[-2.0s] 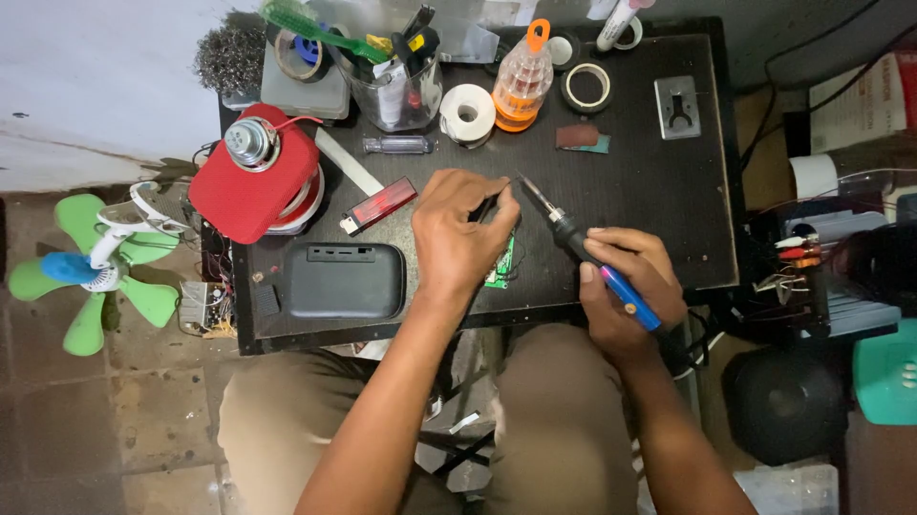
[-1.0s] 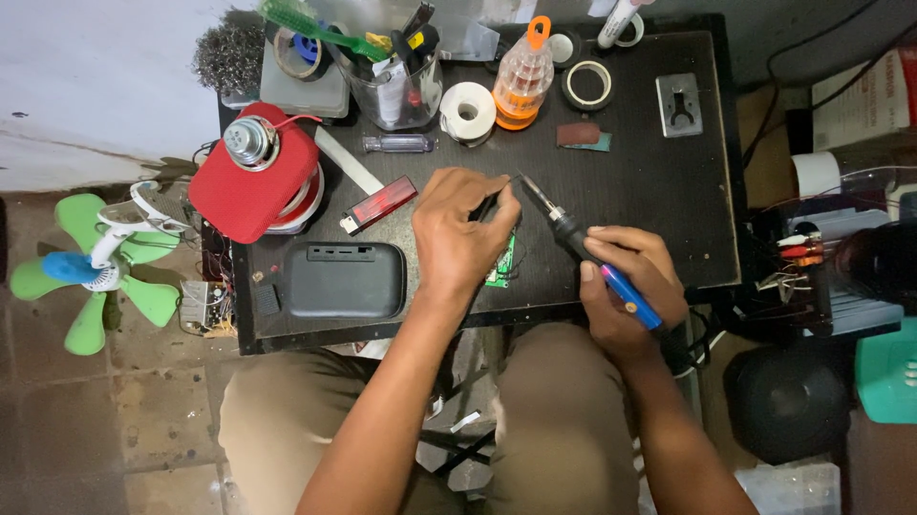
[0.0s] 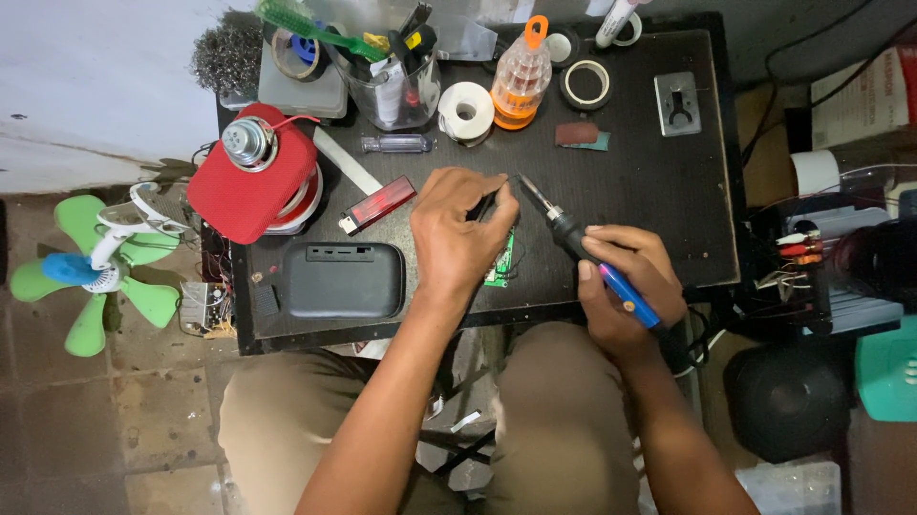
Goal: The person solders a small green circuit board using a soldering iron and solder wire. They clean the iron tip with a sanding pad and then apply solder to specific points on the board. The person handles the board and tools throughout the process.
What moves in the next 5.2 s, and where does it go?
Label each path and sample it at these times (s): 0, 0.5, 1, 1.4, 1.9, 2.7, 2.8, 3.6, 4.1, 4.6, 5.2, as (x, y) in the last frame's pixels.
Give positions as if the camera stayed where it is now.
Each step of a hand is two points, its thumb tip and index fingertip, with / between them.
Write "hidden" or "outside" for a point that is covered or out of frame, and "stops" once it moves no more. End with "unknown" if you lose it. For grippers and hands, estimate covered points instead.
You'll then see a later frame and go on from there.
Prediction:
blue and black soldering iron: (596, 260) (599, 259) (609, 255) (609, 253) (612, 254) (630, 247) (630, 246) (632, 243) (632, 244) (625, 245) (620, 250)
left hand: (500, 184)/(508, 182) (499, 184)/(507, 181) (502, 182)/(509, 180) (504, 180)/(511, 176) (515, 188)/(518, 183) (512, 189)/(519, 187) (513, 190)/(518, 187) (509, 193)/(511, 186) (513, 187)/(516, 183) (509, 185)/(514, 181) (514, 203)/(509, 182)
right hand: (584, 260)/(587, 246) (590, 259)/(591, 243) (599, 252)/(602, 238) (600, 251)/(603, 236) (603, 253)/(607, 238) (627, 245)/(628, 232) (627, 245)/(627, 230) (626, 242)/(627, 227) (627, 244)/(628, 226) (618, 247)/(620, 230) (610, 253)/(617, 237)

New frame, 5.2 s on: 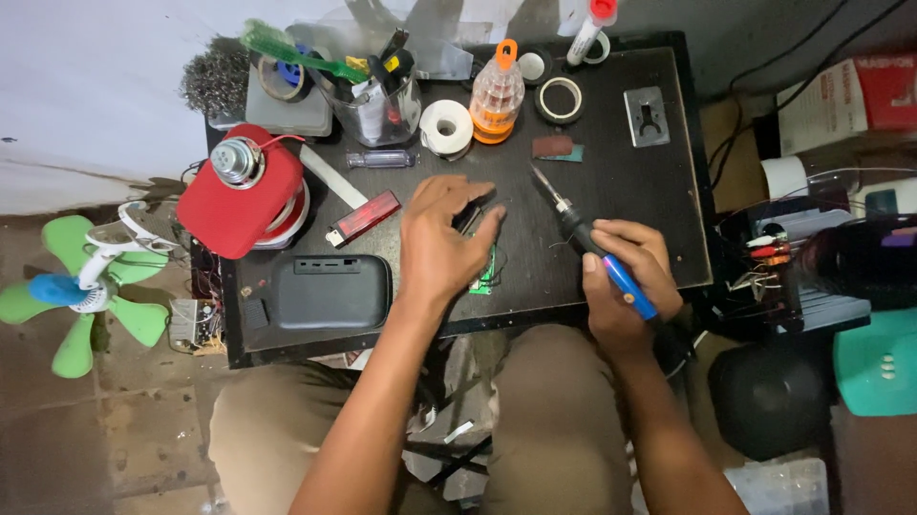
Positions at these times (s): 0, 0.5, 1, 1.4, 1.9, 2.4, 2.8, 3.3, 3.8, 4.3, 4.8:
blue and black soldering iron: (598, 250) (611, 231) (611, 235) (585, 256) (580, 261) (594, 261) (582, 270) (574, 276) stops
left hand: (497, 210)/(490, 189) (492, 209)/(495, 206) (490, 209)/(491, 206) (486, 195)/(492, 191) (483, 199)/(491, 202) (491, 197)/(492, 194) (486, 194)/(485, 200) (488, 201)/(485, 209) stops
right hand: (588, 254)/(594, 238) (604, 229)/(604, 212) (597, 236)/(606, 217) (575, 258)/(585, 238) (572, 264)/(579, 247) (585, 260)/(591, 244) (570, 273)/(580, 254) (562, 279)/(569, 263) stops

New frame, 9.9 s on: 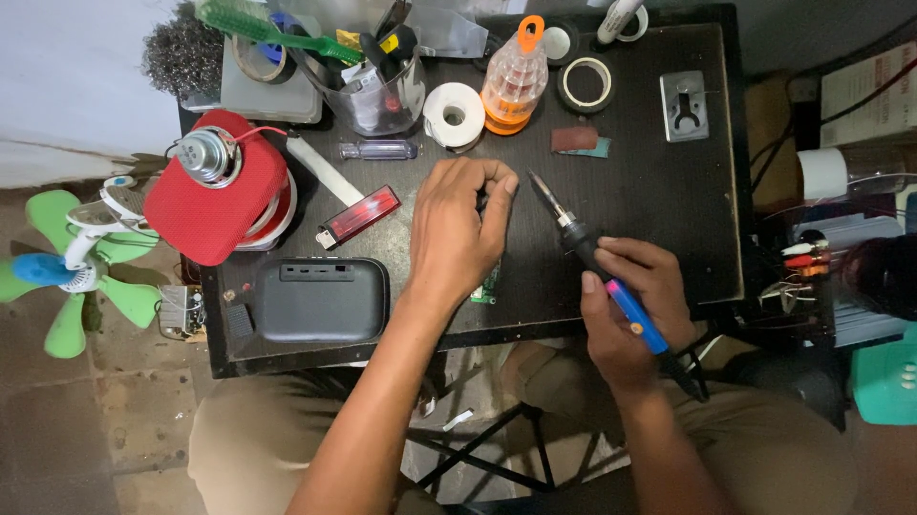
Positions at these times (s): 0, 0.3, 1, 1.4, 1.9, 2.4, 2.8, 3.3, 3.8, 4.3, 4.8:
blue and black soldering iron: (603, 275) (603, 275) (612, 273) (622, 271) (624, 268) (626, 270) (619, 272) (596, 286) stops
right hand: (590, 275)/(599, 258) (591, 273)/(599, 258) (601, 271)/(612, 253) (609, 266)/(620, 247) (615, 265)/(627, 246) (612, 268)/(628, 248) (608, 273)/(618, 255) (584, 284)/(595, 268) (577, 284)/(590, 269) stops

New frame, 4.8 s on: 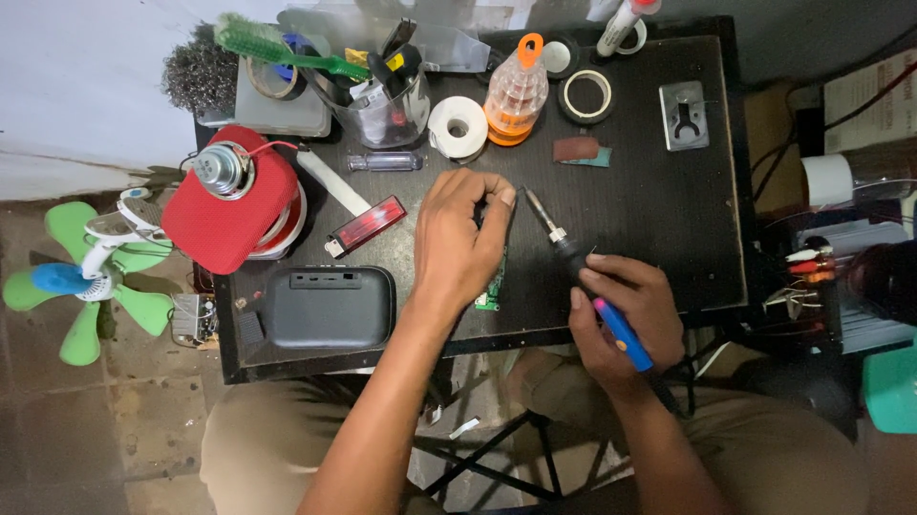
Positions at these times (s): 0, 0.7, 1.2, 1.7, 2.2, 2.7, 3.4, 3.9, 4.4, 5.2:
blue and black soldering iron: (589, 292) (589, 292) (589, 291) (588, 291) (589, 292) (589, 291) (588, 292) (584, 294) (583, 293) (624, 270)
right hand: (576, 288)/(585, 274) (579, 289)/(591, 276) (576, 288)/(588, 275) (574, 289)/(588, 275) (576, 291)/(589, 274) (574, 289)/(586, 276) (574, 283)/(585, 272) (569, 292)/(577, 280) (570, 288)/(580, 275) (617, 266)/(627, 251)

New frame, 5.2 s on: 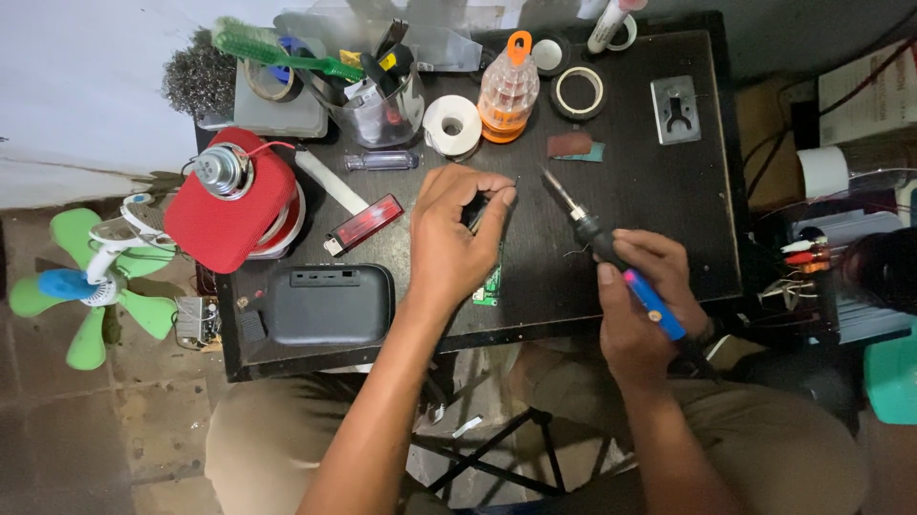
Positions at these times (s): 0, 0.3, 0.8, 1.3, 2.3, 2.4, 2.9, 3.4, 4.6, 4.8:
right hand: (611, 262)/(621, 248) (603, 267)/(613, 250) (598, 268)/(608, 251) (595, 271)/(607, 253) (598, 273)/(606, 254) (595, 274)/(603, 256) (592, 274)/(603, 256) (596, 270)/(607, 254) (605, 268)/(615, 250) (604, 268)/(613, 251)

